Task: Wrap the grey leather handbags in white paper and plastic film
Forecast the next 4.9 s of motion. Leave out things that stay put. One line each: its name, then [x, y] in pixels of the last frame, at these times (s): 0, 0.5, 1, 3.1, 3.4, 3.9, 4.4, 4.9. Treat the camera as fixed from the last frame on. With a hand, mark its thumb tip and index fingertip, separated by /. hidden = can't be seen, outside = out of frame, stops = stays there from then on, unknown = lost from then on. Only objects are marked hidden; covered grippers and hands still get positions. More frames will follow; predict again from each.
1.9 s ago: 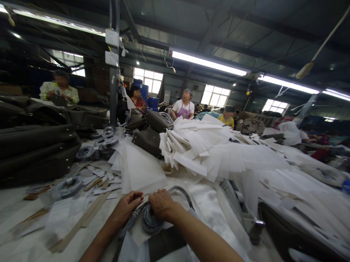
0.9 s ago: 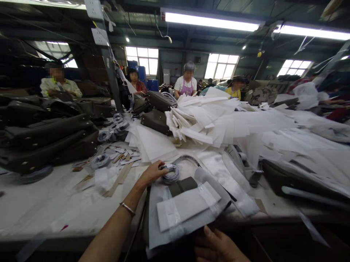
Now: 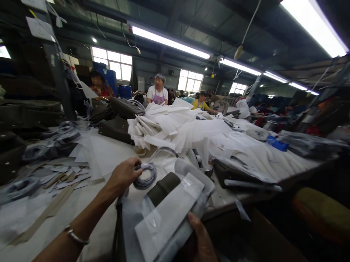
grey handbag wrapped in white paper: [167, 211] [266, 158] [273, 148] [256, 158] stops
left hand: [144, 169]/[141, 167] [183, 169]/[183, 167] [225, 156]/[223, 149] [231, 185]/[232, 179] [233, 184]/[231, 183] [231, 184]/[232, 179] [227, 181]/[230, 177] [229, 182]/[230, 182]
right hand: [191, 214]/[184, 210] [289, 165]/[287, 160] [281, 152]/[275, 151] [234, 185]/[229, 177] [233, 183]/[229, 174] [232, 183]/[229, 178] [236, 176]/[234, 177] [237, 177]/[234, 179]

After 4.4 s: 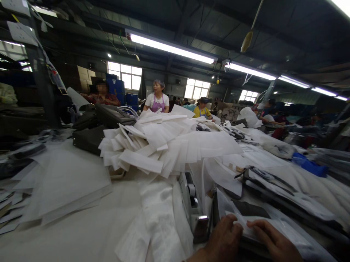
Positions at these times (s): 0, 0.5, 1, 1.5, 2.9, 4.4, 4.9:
grey handbag wrapped in white paper: [257, 226] [262, 229] [261, 227] [262, 228] [264, 231] [271, 232] [268, 232]
strip of clear tape: hidden hidden hidden hidden hidden [196, 201] [211, 206]
left hand: [237, 236]/[242, 228] [241, 240]/[242, 240] [240, 237]/[248, 232] [244, 244]/[250, 239] [246, 250]/[239, 240] [249, 248]/[252, 241] unknown
right hand: [252, 228]/[250, 228] [255, 235]/[250, 234] [255, 239]/[251, 241] outside/[271, 259] [237, 215]/[237, 217] [197, 201]/[200, 210] unknown

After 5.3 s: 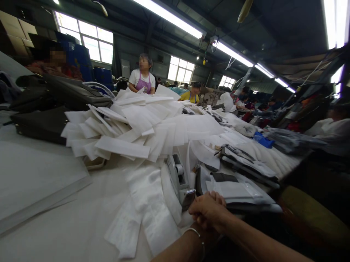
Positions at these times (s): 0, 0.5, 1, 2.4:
strip of clear tape: [208, 183] [221, 185] [208, 185] hidden

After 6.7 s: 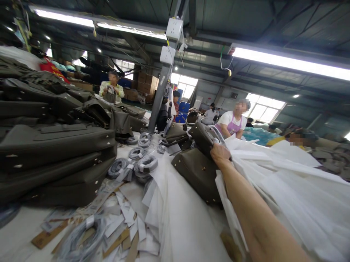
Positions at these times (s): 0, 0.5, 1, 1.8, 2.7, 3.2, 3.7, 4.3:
grey leather handbag with gold clasp: [205, 139] [234, 95] hidden hidden hidden hidden hidden hidden
right hand: [212, 147]/[213, 149] [248, 112]/[249, 114] unknown

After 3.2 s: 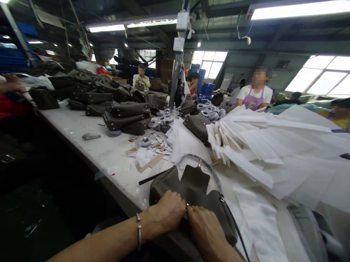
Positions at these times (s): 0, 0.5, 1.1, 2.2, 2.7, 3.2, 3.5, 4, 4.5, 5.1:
grey leather handbag with gold clasp: [190, 204] [193, 199] [185, 199] [181, 186] [177, 185] [179, 184] [187, 196] [182, 193] stops
white wrapping paper sheet: [189, 146] [189, 146] [189, 146] [189, 146] [185, 141] [187, 137] [204, 141] [196, 192] [194, 196] [195, 195]
left hand: [180, 214]/[181, 209] [187, 209]/[189, 198] [163, 207]/[175, 193] [189, 212]/[191, 188] [190, 206]/[191, 190] [190, 204]/[190, 189] [189, 201]/[192, 187] [164, 170]/[167, 166] [170, 180]/[174, 164] [166, 179]/[177, 170]
right hand: [196, 216]/[188, 216] [205, 217]/[191, 204] [182, 224]/[183, 200] [192, 185]/[188, 182] [178, 150]/[184, 146] [195, 130]/[194, 134] [205, 146]/[210, 148] [192, 208]/[180, 191] [188, 213]/[175, 193] [179, 233]/[176, 198]

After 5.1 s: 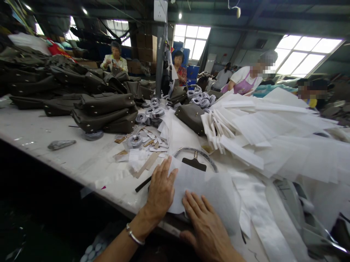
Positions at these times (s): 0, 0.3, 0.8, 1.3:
left hand: [168, 184]/[178, 171] [186, 204]/[194, 196] [184, 203]/[185, 207] [183, 195]/[185, 201]
right hand: [188, 232]/[181, 199] [188, 224]/[186, 197] [193, 204]/[187, 198] [192, 196]/[190, 200]

